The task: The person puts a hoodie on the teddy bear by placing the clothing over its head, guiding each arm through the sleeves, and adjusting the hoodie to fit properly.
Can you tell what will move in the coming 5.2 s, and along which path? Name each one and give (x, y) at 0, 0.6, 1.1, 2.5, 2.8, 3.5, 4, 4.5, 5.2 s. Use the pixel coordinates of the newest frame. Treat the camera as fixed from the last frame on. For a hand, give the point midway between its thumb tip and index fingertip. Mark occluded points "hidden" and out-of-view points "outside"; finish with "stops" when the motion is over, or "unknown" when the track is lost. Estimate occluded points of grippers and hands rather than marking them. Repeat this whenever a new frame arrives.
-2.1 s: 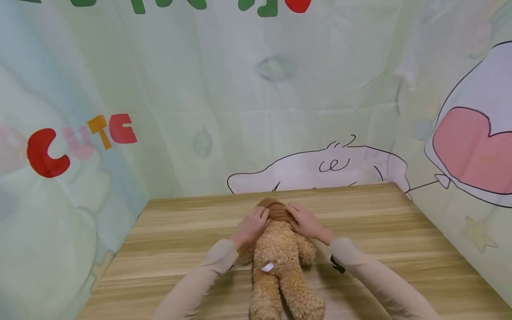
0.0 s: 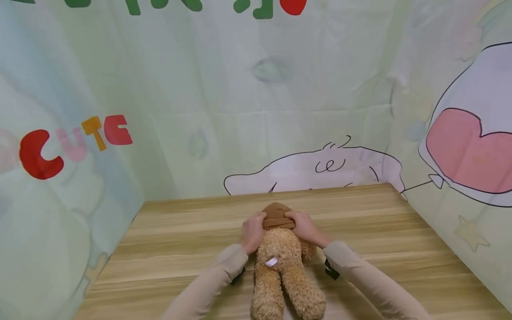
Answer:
tan teddy bear: (279, 252) (278, 250) (280, 249) (280, 250) (279, 251) (277, 252) (280, 249) (277, 249) (279, 238)
left hand: (255, 220) (260, 211) (266, 212) (263, 215) (264, 217) (258, 217) (254, 217) (250, 221) (248, 226)
right hand: (278, 223) (272, 209) (269, 210) (275, 212) (276, 215) (276, 218) (285, 216) (281, 224) (292, 227)

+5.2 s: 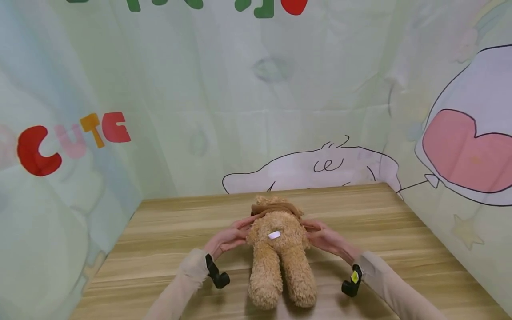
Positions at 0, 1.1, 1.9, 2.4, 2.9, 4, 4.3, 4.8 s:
tan teddy bear: (278, 236) (277, 240) (277, 244) (278, 245) (276, 248) (277, 228) stops
small brown hoodie: (275, 208) (276, 210) (276, 215) (274, 219) (275, 227) (273, 201) stops
left hand: (247, 225) (250, 226) (253, 221) (255, 239) (254, 242) (250, 217) unknown
right hand: (291, 226) (291, 234) (284, 223) (278, 236) (286, 240) (286, 220) (282, 220) (281, 226)

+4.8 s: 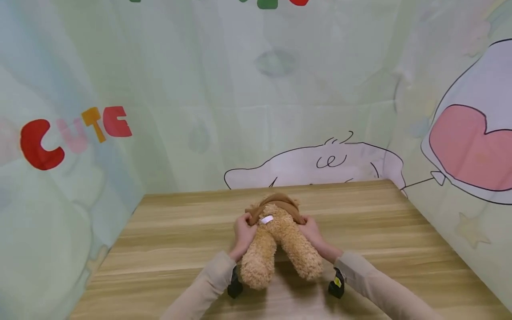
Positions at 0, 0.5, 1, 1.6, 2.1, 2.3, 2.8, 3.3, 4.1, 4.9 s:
tan teddy bear: (278, 226) (280, 232) (280, 235) (276, 241) (275, 246) (276, 245) (275, 244) (275, 240) (276, 232) (280, 231)
small brown hoodie: (276, 201) (277, 210) (278, 213) (275, 222) (273, 231) (275, 231) (273, 227) (272, 222) (275, 213) (279, 211)
left hand: (245, 223) (253, 218) (256, 221) (250, 207) (253, 211) (253, 210) (245, 213) (242, 236) (256, 229) (256, 223)
right hand: (283, 223) (287, 217) (282, 224) (276, 202) (269, 216) (271, 214) (281, 211) (289, 234) (287, 231) (292, 226)

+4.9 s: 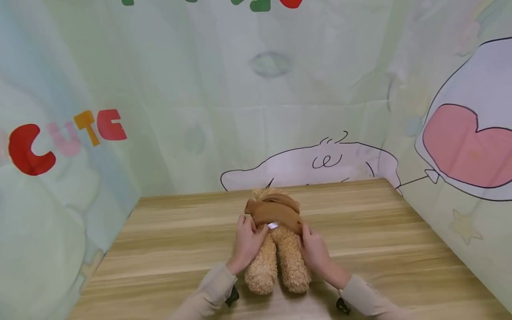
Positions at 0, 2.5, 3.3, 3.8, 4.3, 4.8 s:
tan teddy bear: (277, 232) (275, 242) (281, 217) (276, 237) stops
small brown hoodie: (275, 212) (273, 223) (273, 215) (278, 226) (276, 218) (273, 222)
left hand: (252, 224) (245, 236) (255, 216) (257, 223) (254, 230) (245, 237)
right hand: (288, 227) (281, 240) (268, 238) (279, 229) (265, 230) (281, 230)

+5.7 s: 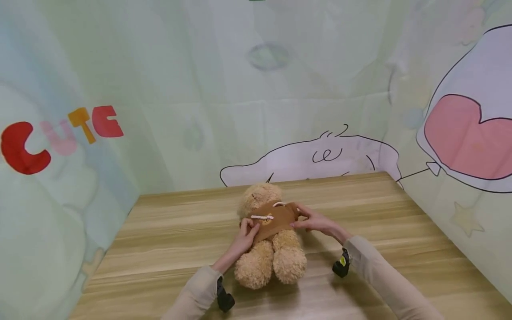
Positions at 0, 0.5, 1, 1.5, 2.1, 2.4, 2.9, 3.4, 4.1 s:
left hand: (249, 225) (256, 221) (254, 221) (255, 224) (257, 223) (256, 223) (258, 226) (262, 225) (255, 223)
right hand: (280, 214) (282, 219) (278, 215) (289, 218) (287, 223) stops

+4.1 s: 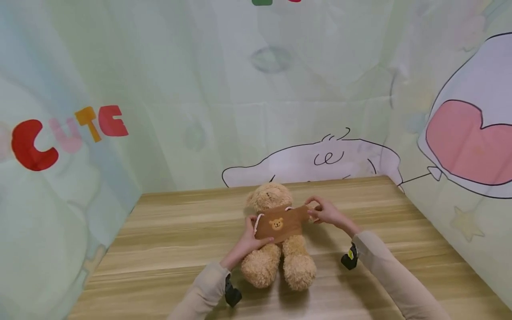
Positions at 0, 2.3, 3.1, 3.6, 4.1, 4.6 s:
right hand: (295, 207) (286, 220) (282, 219) (275, 225) (276, 225) (279, 226)

